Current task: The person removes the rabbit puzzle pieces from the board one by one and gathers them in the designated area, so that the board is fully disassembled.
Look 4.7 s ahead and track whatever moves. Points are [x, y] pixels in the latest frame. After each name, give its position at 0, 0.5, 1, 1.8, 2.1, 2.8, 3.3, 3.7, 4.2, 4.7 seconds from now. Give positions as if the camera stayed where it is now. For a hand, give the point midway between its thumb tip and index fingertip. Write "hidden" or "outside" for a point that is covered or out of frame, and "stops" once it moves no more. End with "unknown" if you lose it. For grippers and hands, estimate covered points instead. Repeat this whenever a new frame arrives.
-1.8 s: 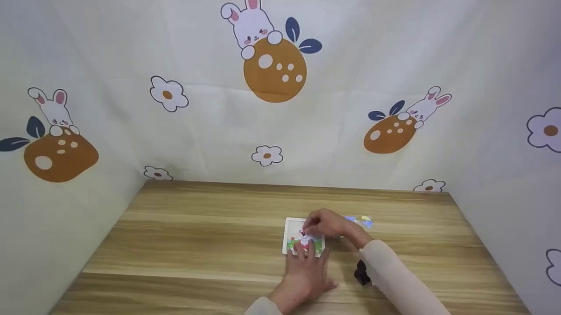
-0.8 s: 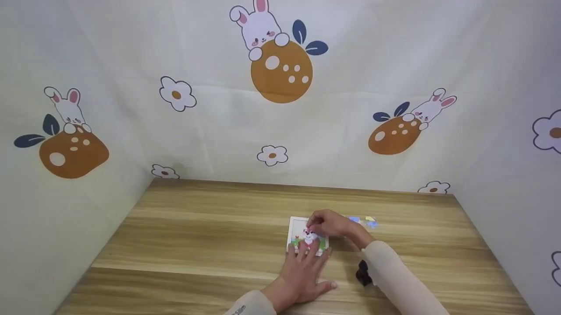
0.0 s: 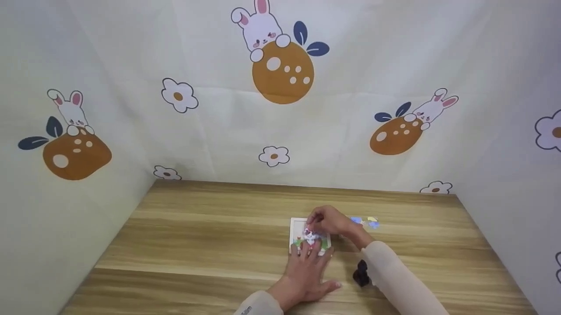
rabbit face puzzle piece: [311, 234] [320, 227] [348, 230] [359, 233] [357, 233] hidden hidden hidden hidden hidden
left hand: [334, 268] [333, 268] [334, 268] [333, 268] [333, 268] [326, 273] stops
right hand: [306, 227] [318, 218] [345, 223] [355, 230] [355, 234] [330, 227] [323, 235] stops

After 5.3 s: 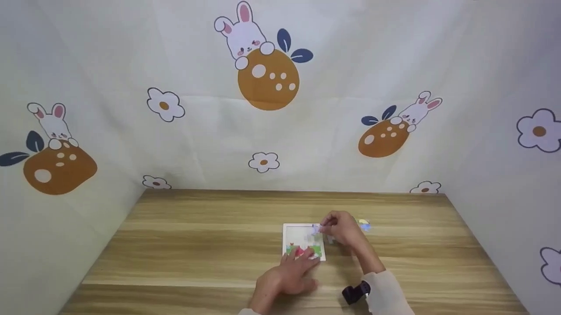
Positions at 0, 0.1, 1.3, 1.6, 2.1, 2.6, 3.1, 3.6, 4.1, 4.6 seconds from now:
light blue and white puzzle piece: [316, 230] [320, 223] [368, 238] stops
right hand: [319, 230] [324, 224] [369, 236] [368, 236] [368, 239] [357, 231] [332, 233] [305, 234] [291, 240] [290, 246]

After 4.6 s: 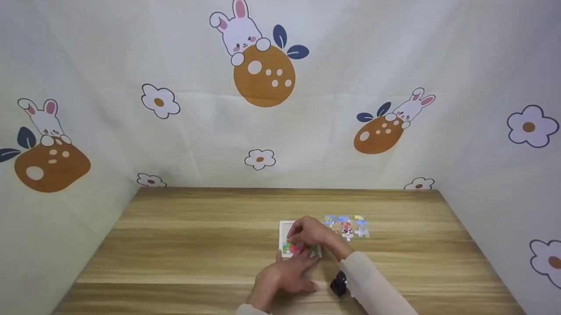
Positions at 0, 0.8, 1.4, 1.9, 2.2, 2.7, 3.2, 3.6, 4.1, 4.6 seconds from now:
green corner puzzle piece with orange tab: [288, 248] [288, 242] [318, 236] [334, 246] stops
right hand: [286, 242] [287, 235] [317, 230] [331, 241] [332, 244] [331, 250] [324, 242] [315, 236] [301, 236] [300, 246]

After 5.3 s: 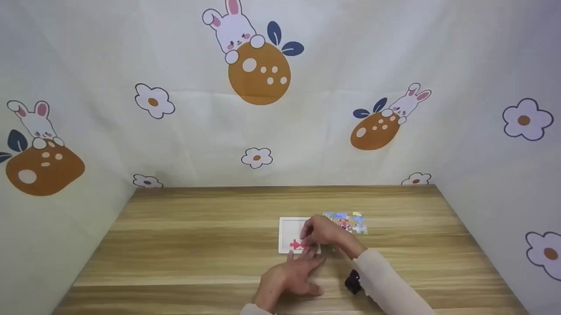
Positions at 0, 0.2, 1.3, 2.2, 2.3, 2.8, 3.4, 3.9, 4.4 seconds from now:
red puzzle piece: [299, 245] [299, 244] [329, 231] [346, 246] stops
right hand: [300, 244] [300, 244] [330, 229] [349, 244] [349, 246] [349, 248] [335, 236] [311, 233] [311, 242]

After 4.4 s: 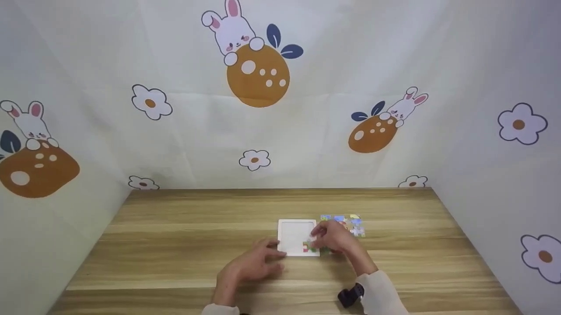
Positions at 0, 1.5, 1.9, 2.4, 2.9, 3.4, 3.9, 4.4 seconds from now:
green corner puzzle piece: [309, 246] [309, 242] [334, 235] [357, 241] [363, 247] stops
right hand: [308, 244] [309, 239] [332, 232] [356, 235] [360, 242] stops

